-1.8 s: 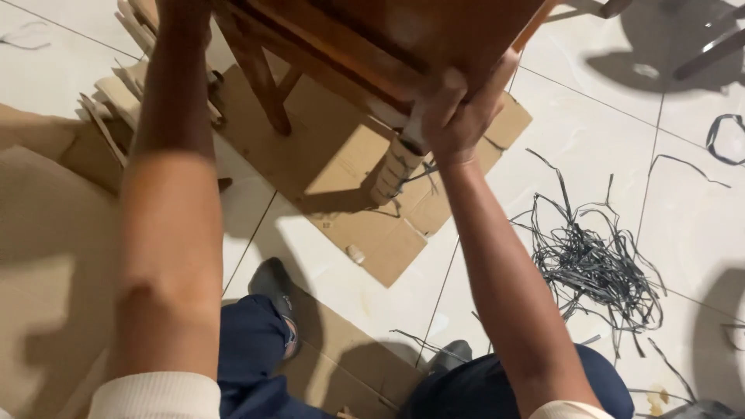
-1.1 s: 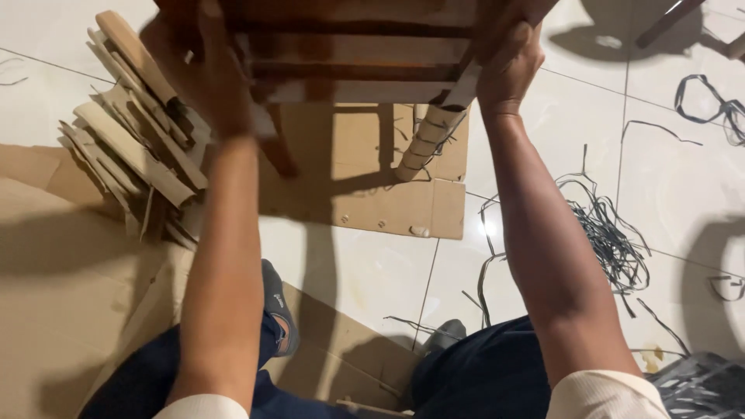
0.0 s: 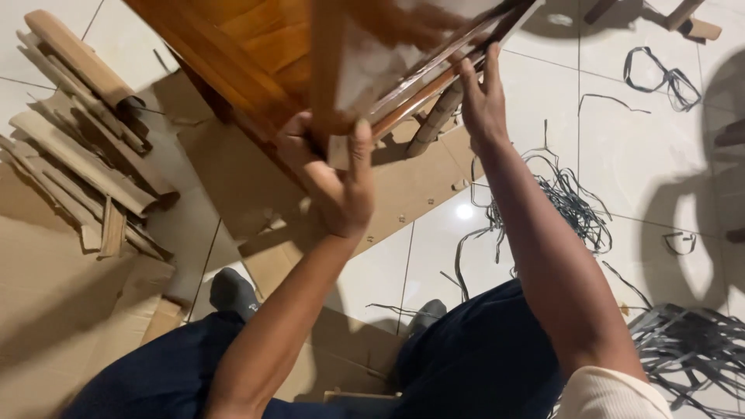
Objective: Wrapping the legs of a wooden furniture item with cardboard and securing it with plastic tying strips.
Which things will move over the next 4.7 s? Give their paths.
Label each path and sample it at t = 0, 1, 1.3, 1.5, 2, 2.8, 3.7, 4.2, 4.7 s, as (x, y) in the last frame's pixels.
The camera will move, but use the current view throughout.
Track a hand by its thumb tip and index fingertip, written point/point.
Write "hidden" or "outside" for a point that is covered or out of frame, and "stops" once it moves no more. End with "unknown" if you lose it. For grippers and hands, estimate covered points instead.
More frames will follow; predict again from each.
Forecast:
varnished wooden chair: (320, 64) (357, 59) stops
rolled cardboard sleeve: (140, 169) (140, 169) (140, 169) (140, 169) (140, 169) (144, 157) (253, 211) (338, 215) (379, 207)
left hand: (363, 130)/(310, 116) (406, 135)/(415, 99) (412, 206)/(410, 200) (379, 228)/(375, 227) (254, 236)/(250, 233) (185, 193)/(173, 192) (307, 249)/(303, 249) (314, 219)/(322, 211) (367, 153)/(377, 152)
right hand: (468, 62)/(495, 43) (409, 171)/(409, 177) (377, 238)/(372, 223) (359, 253)/(358, 244) (328, 305)/(317, 287) (325, 321)/(313, 278) (330, 274)/(327, 262) (352, 214)/(358, 183) (373, 230)/(373, 197)

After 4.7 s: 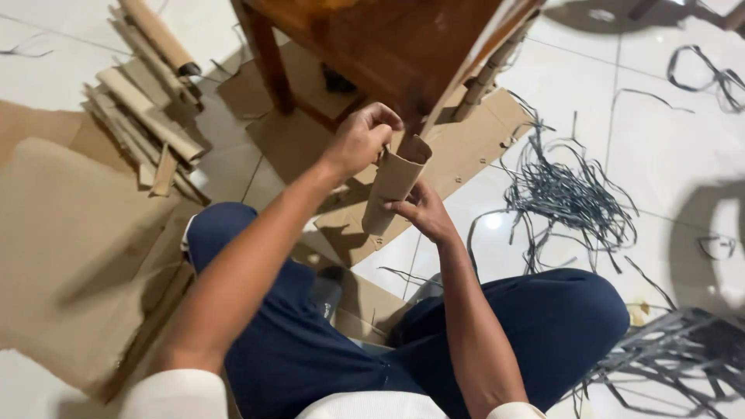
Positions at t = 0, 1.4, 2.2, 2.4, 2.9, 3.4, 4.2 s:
rolled cardboard sleeve: (395, 184) (423, 158) (412, 167) (411, 169) (413, 170) (402, 171) (402, 171)
left hand: (387, 131)/(397, 130) (429, 168)/(402, 133) (405, 159)/(399, 138) (402, 153)/(399, 138) (409, 204)/(401, 204) (430, 233)/(427, 226) (441, 216)/(438, 209)
right hand: (389, 207)/(393, 176) (434, 167)/(441, 155) (420, 164)/(431, 124) (421, 163)/(432, 125) (410, 179)/(440, 139) (449, 210)/(465, 202) (449, 218)/(456, 205)

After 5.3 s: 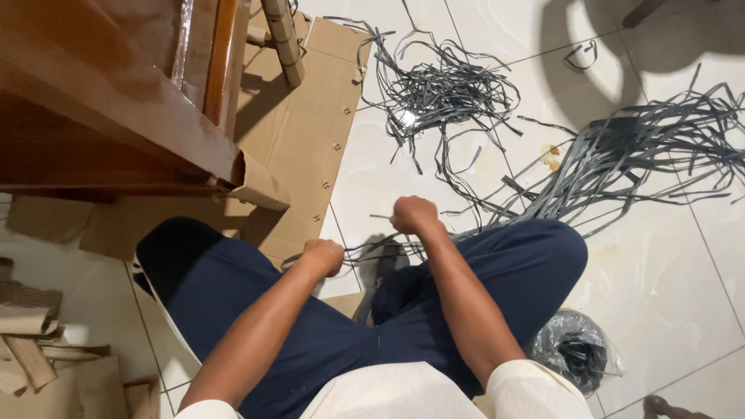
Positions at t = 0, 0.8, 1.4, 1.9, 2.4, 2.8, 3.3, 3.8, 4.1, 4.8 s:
long dark plastic strip: (355, 248) (337, 256) stops
short dark plastic strip: hidden (409, 155) (413, 155) (378, 161) (327, 211) (341, 194) (355, 204) (339, 191) (318, 217) (252, 190)
left hand: (329, 262)/(332, 258) (346, 228)/(339, 212) (344, 224)/(338, 211) (342, 209)/(338, 202) (321, 183)/(333, 191) (335, 201)/(344, 210) (346, 241)/(342, 248) (331, 238)/(326, 225) (321, 228)/(317, 210) (250, 226)/(230, 215)
right hand: (391, 218)/(396, 218) (391, 191)/(389, 189) (405, 184)/(408, 176) (375, 188)/(375, 177) (342, 238)/(337, 229) (355, 193)/(345, 193) (421, 138)/(418, 145) (366, 151)/(371, 161) (328, 209)/(338, 200) (259, 180)/(254, 179)

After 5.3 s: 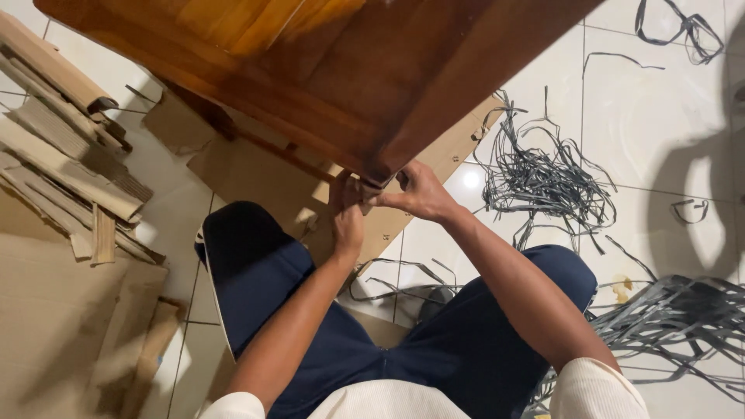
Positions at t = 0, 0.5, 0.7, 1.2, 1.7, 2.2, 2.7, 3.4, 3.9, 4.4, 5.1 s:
short dark plastic strip: (384, 186) (355, 178) (353, 180) (352, 204) (367, 201) (375, 203) (378, 208) (378, 201) (377, 203) (376, 200) (376, 197)
left hand: (349, 180)/(354, 168) (349, 173)/(359, 170) (348, 179)/(351, 174) (365, 199)/(364, 197) (375, 200)/(376, 196) (380, 203)/(383, 204) (381, 211)/(383, 208) (378, 213)/(378, 206) (380, 212)/(381, 213) (374, 206)/(375, 213) (366, 198)/(372, 191)
right hand: (374, 199)/(375, 168) (375, 192)/(379, 170) (368, 186)/(380, 160) (370, 189)/(385, 165) (399, 185)/(399, 169) (387, 216)/(391, 213) (393, 226)/(391, 220) (381, 200)/(385, 200) (388, 208)/(385, 201) (381, 209)/(380, 203) (381, 202)/(386, 199)

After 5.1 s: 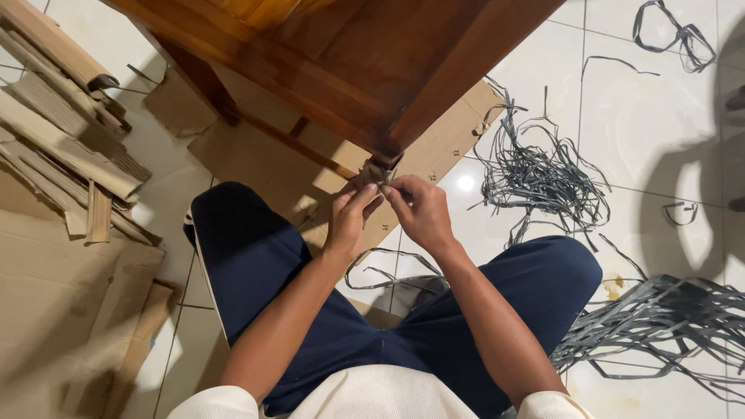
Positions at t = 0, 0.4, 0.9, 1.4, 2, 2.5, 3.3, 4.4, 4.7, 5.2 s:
left hand: (371, 186)/(377, 180) (373, 191)/(374, 186) (380, 198)/(375, 186) (377, 198)/(371, 200) (363, 193)/(358, 205) (363, 192)/(365, 188) (367, 200)/(378, 188) (378, 185)/(384, 173) (376, 180)/(379, 173) (375, 180)/(377, 171)
right hand: (386, 190)/(391, 187) (386, 188)/(387, 181) (389, 194)/(387, 190) (390, 201)/(386, 192) (403, 169)/(404, 168) (404, 167)/(406, 165) (390, 192)/(386, 187) (390, 188)/(390, 181) (390, 185)/(387, 177) (388, 181)/(386, 176)

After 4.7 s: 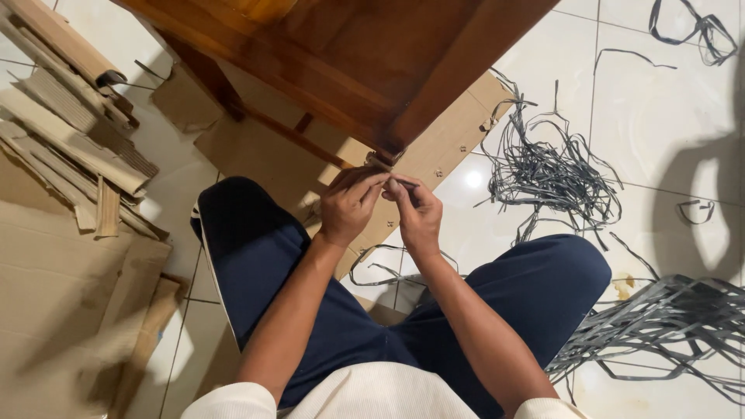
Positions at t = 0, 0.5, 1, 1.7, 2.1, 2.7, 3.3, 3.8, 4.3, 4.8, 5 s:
thin dark plastic strip: hidden hidden hidden hidden hidden hidden hidden hidden (504, 199) (476, 192) (462, 198)
left hand: (381, 180)/(383, 173) (380, 180)/(381, 171) (378, 179)/(377, 170) (378, 178)/(377, 170) (374, 175)/(373, 169) (390, 181)/(379, 175) (422, 206)/(415, 206) (431, 246)/(426, 237) (429, 249)/(425, 242) (423, 202)/(419, 208) (418, 192)/(419, 201)
right hand: (395, 185)/(392, 177) (393, 181)/(391, 176) (389, 186)/(390, 178) (393, 185)/(393, 180) (399, 185)/(401, 187) (390, 197)/(394, 197) (411, 220)/(409, 209) (451, 225)/(458, 218) (472, 209)/(493, 196) (436, 207)/(444, 194) (416, 229)/(414, 212)

